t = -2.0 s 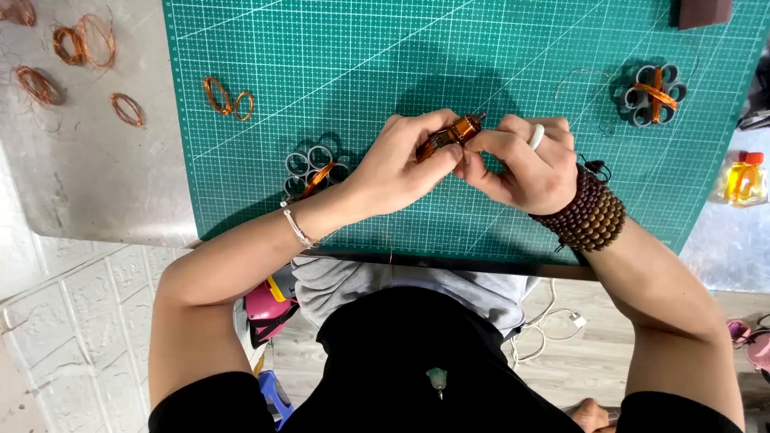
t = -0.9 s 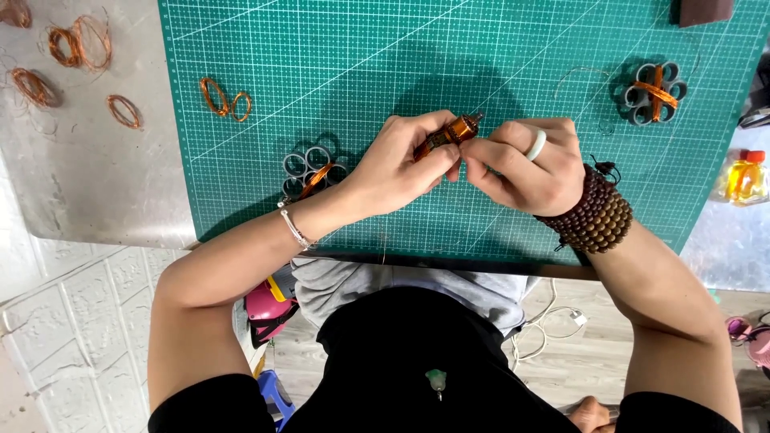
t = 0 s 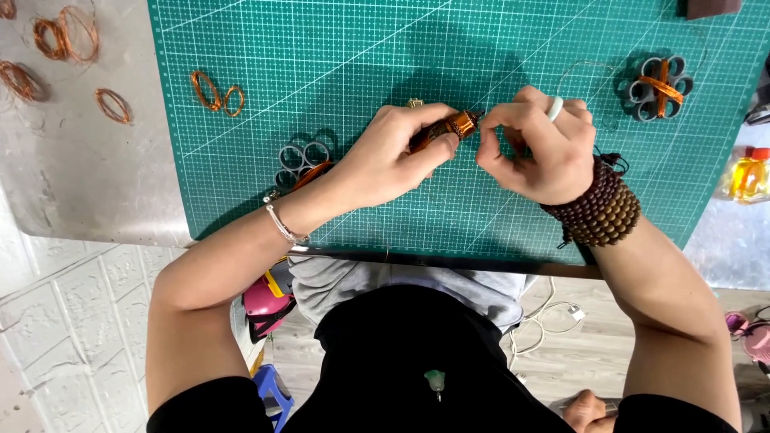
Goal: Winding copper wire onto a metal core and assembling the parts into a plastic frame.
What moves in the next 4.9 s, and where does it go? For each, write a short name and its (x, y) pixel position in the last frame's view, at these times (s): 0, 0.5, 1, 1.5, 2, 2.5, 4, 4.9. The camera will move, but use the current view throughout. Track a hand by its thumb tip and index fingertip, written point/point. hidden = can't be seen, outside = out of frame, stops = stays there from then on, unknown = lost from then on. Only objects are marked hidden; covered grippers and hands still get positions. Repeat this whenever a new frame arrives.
left hand: (451, 143)/(465, 146) (447, 135)/(465, 146) (448, 128)/(465, 141) (443, 140)/(467, 142) (452, 143)/(462, 150) (451, 142)/(460, 151) (444, 150)/(468, 146) (442, 138)/(470, 111)
right hand: (487, 120)/(484, 124) (483, 120)/(479, 121) (474, 126)/(476, 122) (463, 133)/(462, 138) (463, 136)/(462, 141) (476, 131)/(473, 130) (467, 136)/(468, 139) (466, 133)/(480, 94)

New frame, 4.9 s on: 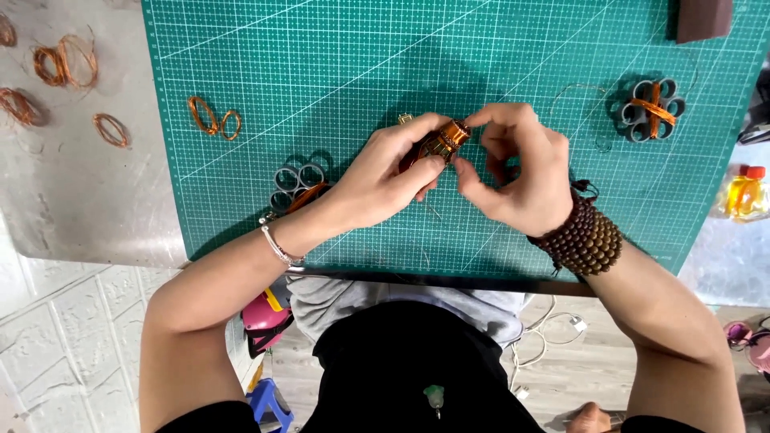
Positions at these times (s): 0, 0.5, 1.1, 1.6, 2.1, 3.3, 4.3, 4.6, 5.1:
left hand: (436, 163)/(462, 136) (439, 164)/(463, 136) (435, 163)/(457, 151) (434, 164)/(455, 159) (448, 164)/(448, 171) (448, 162)/(460, 158) (444, 165)/(461, 132) (442, 163)/(460, 128) (436, 160)/(461, 135)
right hand: (459, 157)/(472, 120) (452, 150)/(472, 110) (450, 153)/(468, 116) (451, 155)/(469, 121) (451, 155)/(467, 131) (475, 156)/(463, 159) (469, 164)/(453, 157) (475, 158)/(462, 152) (468, 148)/(456, 142)

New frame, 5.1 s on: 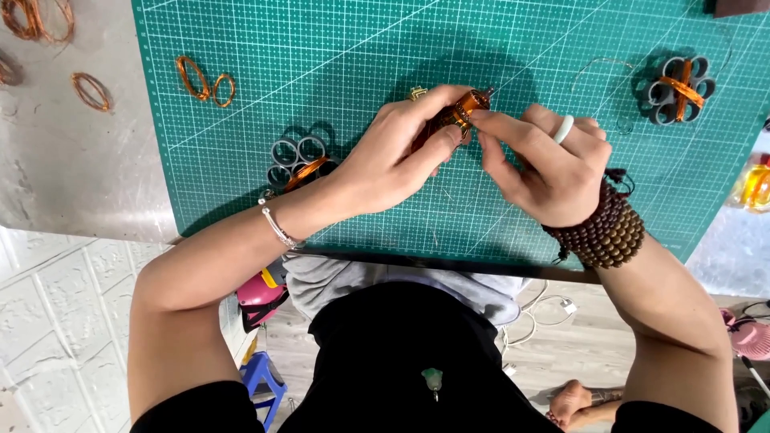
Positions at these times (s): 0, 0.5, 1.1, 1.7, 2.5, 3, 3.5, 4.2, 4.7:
copper-wound metal core: (450, 119) (450, 125) (449, 127) (450, 146) (457, 146) (459, 148) (457, 139) stops
left hand: (450, 136)/(479, 109) (464, 132)/(485, 113) (468, 130)/(484, 124) (462, 123)/(492, 131) (469, 126)/(493, 135) (475, 139)/(494, 137) (472, 150)/(489, 138) (471, 148)/(486, 148) (468, 141)/(491, 134)
right hand: (486, 124)/(474, 117) (478, 133)/(487, 134) (478, 131)/(487, 133) (502, 120)/(505, 125) (488, 144)/(491, 130) (481, 151)/(492, 147) (470, 162)/(490, 147) (468, 177)/(487, 159) (477, 152)/(507, 120)

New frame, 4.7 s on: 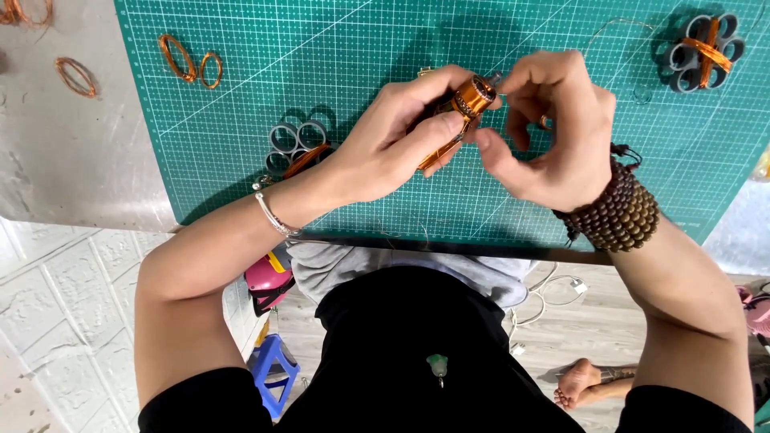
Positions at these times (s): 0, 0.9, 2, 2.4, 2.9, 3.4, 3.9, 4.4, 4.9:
left hand: (467, 116)/(493, 108) (473, 130)/(468, 130) (473, 127)/(484, 123) (475, 123)/(492, 127) (474, 119)/(498, 126) (471, 120)/(494, 129) (470, 122)/(487, 115) (470, 124)/(486, 123) (471, 122)/(490, 116)
right hand: (479, 129)/(510, 92) (466, 130)/(504, 92) (475, 117)/(496, 87) (468, 124)/(495, 88) (473, 121)/(497, 89) (474, 123)/(493, 94) (469, 128)/(484, 75) (470, 135)/(488, 77) (473, 136)/(483, 69)

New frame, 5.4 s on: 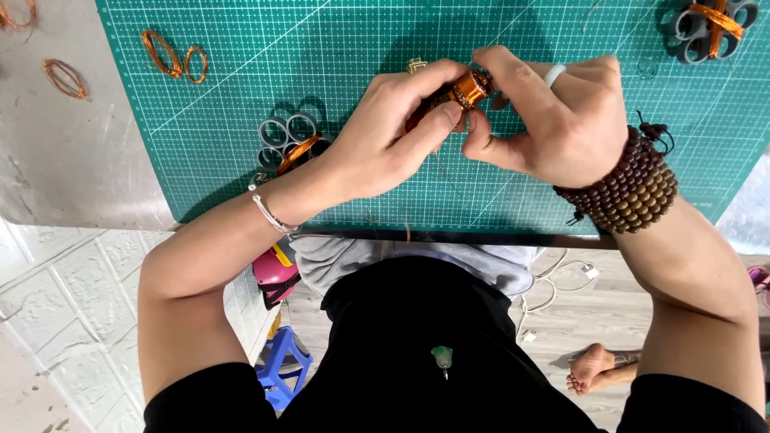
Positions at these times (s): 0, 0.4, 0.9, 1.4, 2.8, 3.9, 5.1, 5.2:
left hand: (461, 106)/(475, 104) (453, 96)/(486, 79) (459, 102)/(473, 44) (468, 108)/(482, 55) (468, 104)/(500, 62) (466, 105)/(502, 57) (463, 110)/(489, 79) (462, 112)/(488, 81)
right hand: (463, 119)/(480, 57) (483, 98)/(513, 67) (469, 97)/(483, 88) (477, 100)/(491, 107) (482, 101)/(500, 109) (472, 121)/(491, 105) (480, 107)/(489, 97) (481, 104)/(488, 104)

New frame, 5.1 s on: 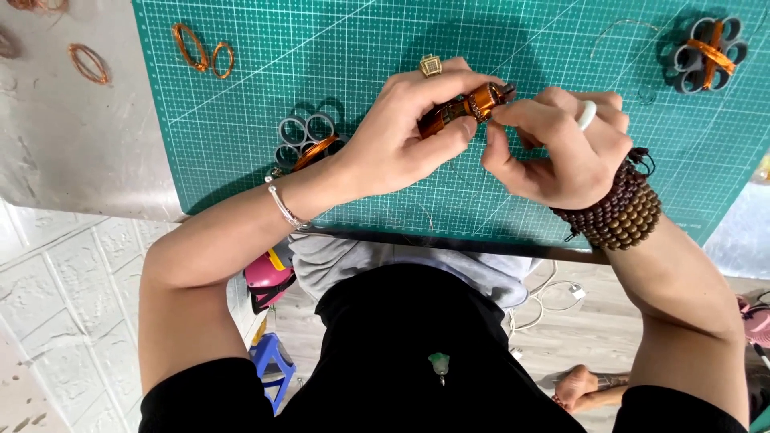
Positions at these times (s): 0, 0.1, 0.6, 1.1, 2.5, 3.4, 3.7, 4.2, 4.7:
copper-wound metal core: (457, 112) (458, 112) (456, 111) (455, 115) (438, 100) (430, 127) (431, 122) (443, 123) (454, 120)
left hand: (478, 119)/(505, 92) (478, 121)/(504, 94) (471, 122)/(501, 94) (470, 125)/(493, 102) (444, 63)/(493, 42) (440, 112)/(486, 96) (439, 115)/(479, 105) (449, 116)/(493, 104) (456, 120)/(506, 78)
right hand: (494, 118)/(504, 108) (495, 115)/(502, 115) (486, 122)/(495, 123) (477, 130)/(492, 125) (503, 75)/(504, 71) (491, 114)/(486, 104) (497, 97)/(491, 98) (503, 111)/(513, 71) (510, 108)/(517, 99)

